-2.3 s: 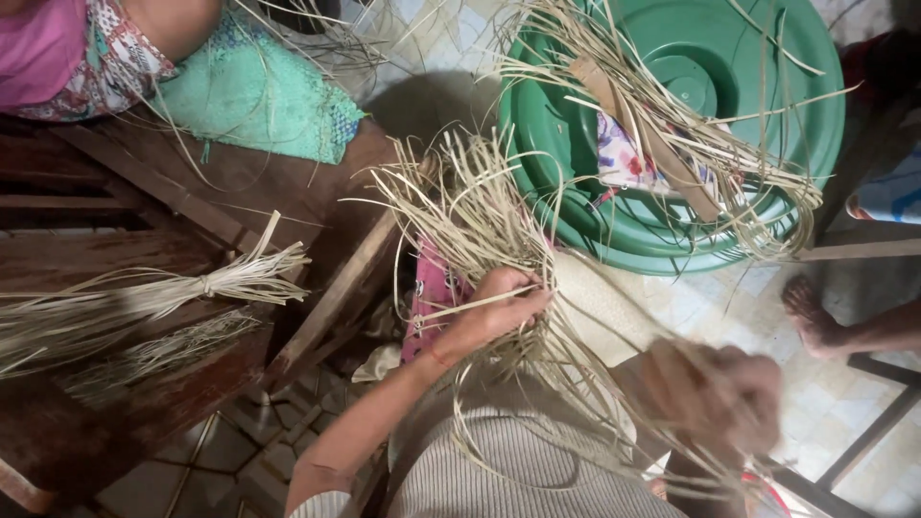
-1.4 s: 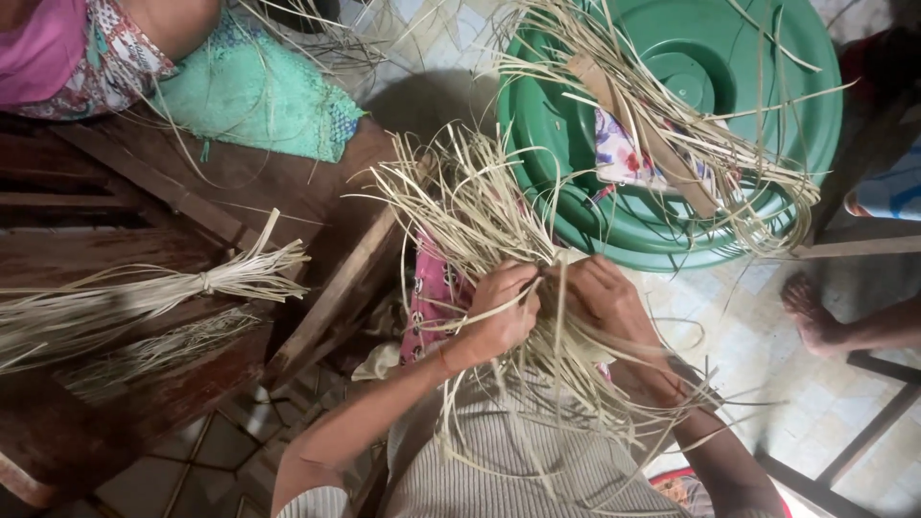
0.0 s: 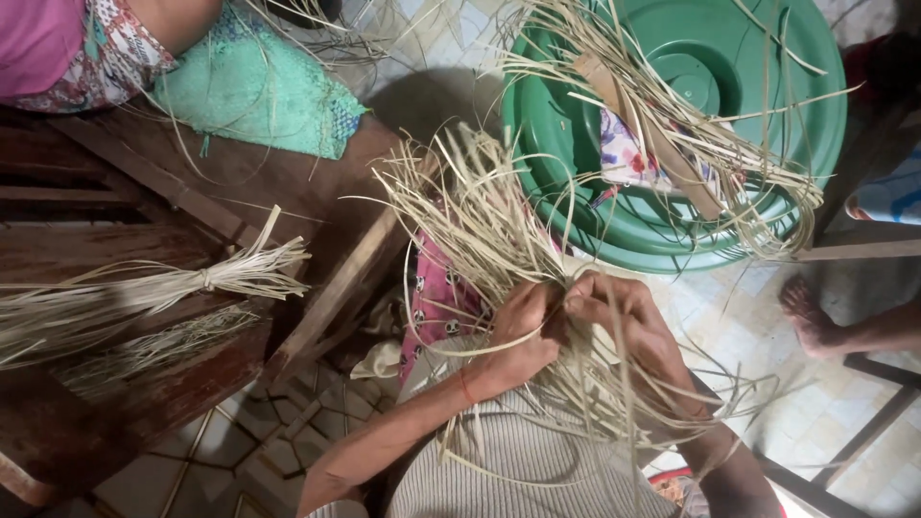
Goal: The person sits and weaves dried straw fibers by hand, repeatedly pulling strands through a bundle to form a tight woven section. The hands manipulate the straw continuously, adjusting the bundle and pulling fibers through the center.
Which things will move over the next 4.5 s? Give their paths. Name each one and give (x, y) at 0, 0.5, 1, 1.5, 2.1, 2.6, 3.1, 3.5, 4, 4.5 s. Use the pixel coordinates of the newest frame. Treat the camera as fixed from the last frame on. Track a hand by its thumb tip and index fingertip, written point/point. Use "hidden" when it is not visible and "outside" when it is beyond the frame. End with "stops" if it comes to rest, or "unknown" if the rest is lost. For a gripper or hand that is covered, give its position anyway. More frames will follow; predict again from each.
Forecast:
partly woven straw piece with loose strands: (547, 299) (549, 296) (553, 299) (554, 303) (557, 302) (554, 302) (553, 301) (562, 302) stops
left hand: (560, 317)/(558, 309) (545, 309)/(558, 297) (560, 298)/(563, 301) (575, 320)/(575, 317) (564, 310)/(566, 309) (566, 310)/(569, 303) (581, 318)/(571, 305) (570, 294)/(561, 314) (569, 305)/(555, 322) (574, 306)/(570, 310)
right hand: (566, 311)/(561, 320) (574, 306)/(566, 294) (581, 336)/(589, 330) (589, 300)/(575, 313) (582, 330)/(578, 322) (592, 310)/(574, 291) (570, 345)/(576, 318) (663, 442)/(622, 418) (692, 308)/(663, 281) (568, 349)/(556, 355)

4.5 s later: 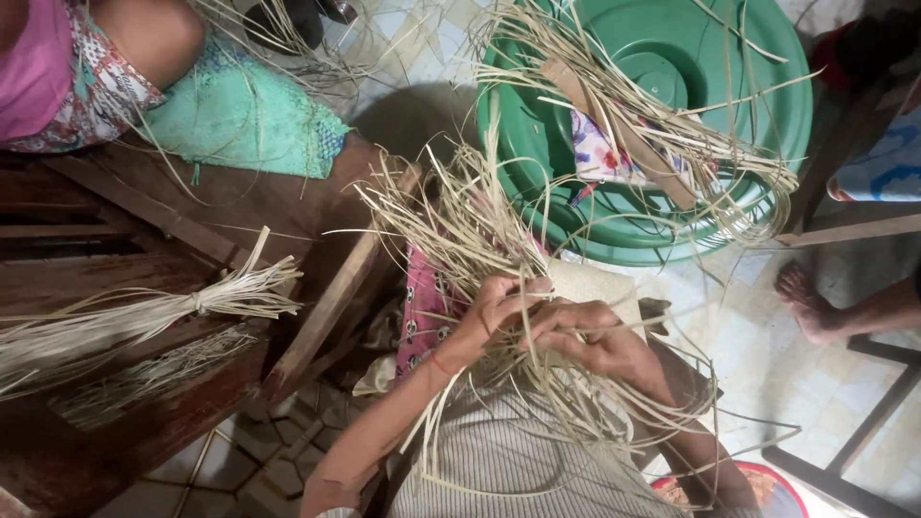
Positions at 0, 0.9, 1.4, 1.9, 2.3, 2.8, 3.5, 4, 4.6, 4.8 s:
partly woven straw piece with loose strands: (535, 296) (538, 300) (539, 297) (537, 291) (533, 292) (545, 297) (546, 299) (558, 258) (532, 276) (525, 279)
left hand: (547, 300)/(545, 305) (460, 313)/(464, 308) (541, 297)/(538, 303) (534, 303)/(537, 301) (531, 314)/(533, 294) (547, 311)/(553, 304) (558, 300)/(558, 307) (557, 295)/(568, 287) (532, 305)/(536, 301) (541, 318)/(536, 308)
right hand: (540, 342)/(529, 348) (567, 350)/(554, 349) (562, 344)/(551, 338) (561, 307)/(547, 288) (557, 309)/(547, 303) (569, 308)/(560, 302) (570, 321)/(565, 316) (570, 310)/(579, 298) (541, 308)/(534, 314) (528, 305)/(523, 314)

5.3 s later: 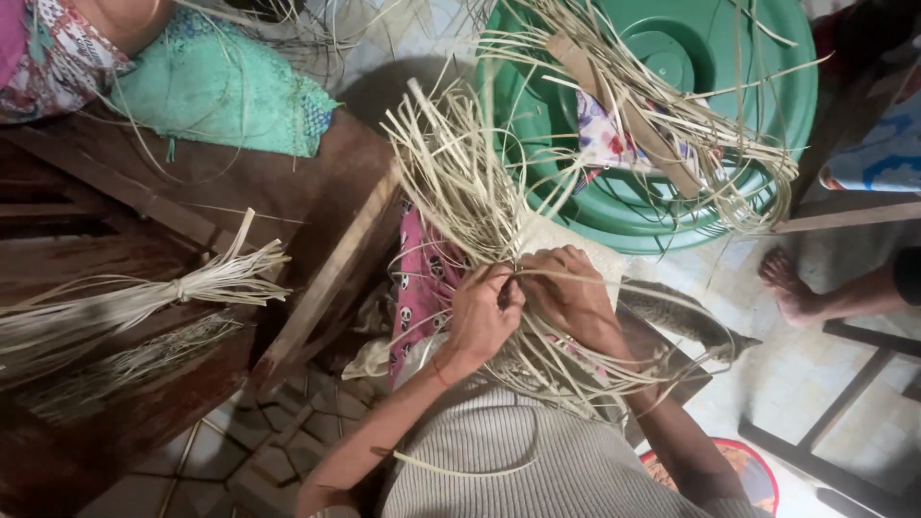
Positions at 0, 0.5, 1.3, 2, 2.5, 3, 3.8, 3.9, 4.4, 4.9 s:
left hand: (516, 291)/(515, 288) (515, 280)/(519, 277) (520, 268)/(520, 280) (529, 261)/(521, 258) (530, 259)/(525, 250) (520, 261)/(516, 269) (520, 268)/(504, 282) (508, 279)/(498, 283) (495, 286)/(498, 281) (515, 276)/(519, 269)
right hand: (526, 285)/(525, 272) (521, 274)/(517, 258) (540, 304)/(541, 295) (546, 267)/(533, 253) (534, 259)/(524, 250) (533, 289)/(541, 287) (568, 301)/(555, 291) (545, 291)/(536, 283) (509, 271)/(510, 259) (532, 291)/(527, 289)

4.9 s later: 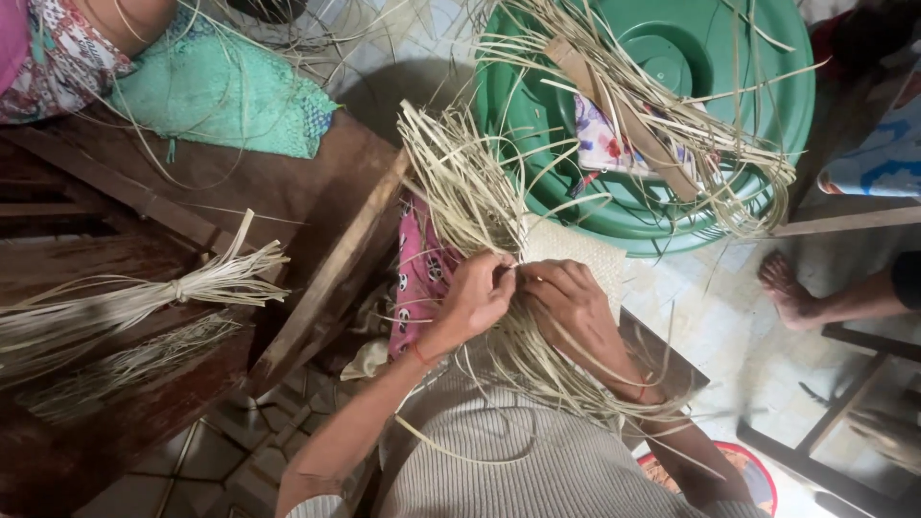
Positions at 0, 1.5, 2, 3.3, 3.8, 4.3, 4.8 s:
partly woven straw piece with loose strands: (521, 268) (531, 270) (534, 278) (537, 279) (534, 272) stops
left hand: (512, 278)/(516, 270) (532, 273)/(536, 279) (534, 290)/(535, 276) (537, 283)/(532, 290) (537, 278)/(536, 275) (539, 270)/(538, 279) (539, 263)/(538, 276)
right hand: (528, 293)/(523, 291) (547, 310)/(547, 310) (547, 273)/(541, 288) (769, 295)/(806, 297) (538, 266)/(541, 263) (539, 264)/(542, 264) (543, 286)/(543, 277)

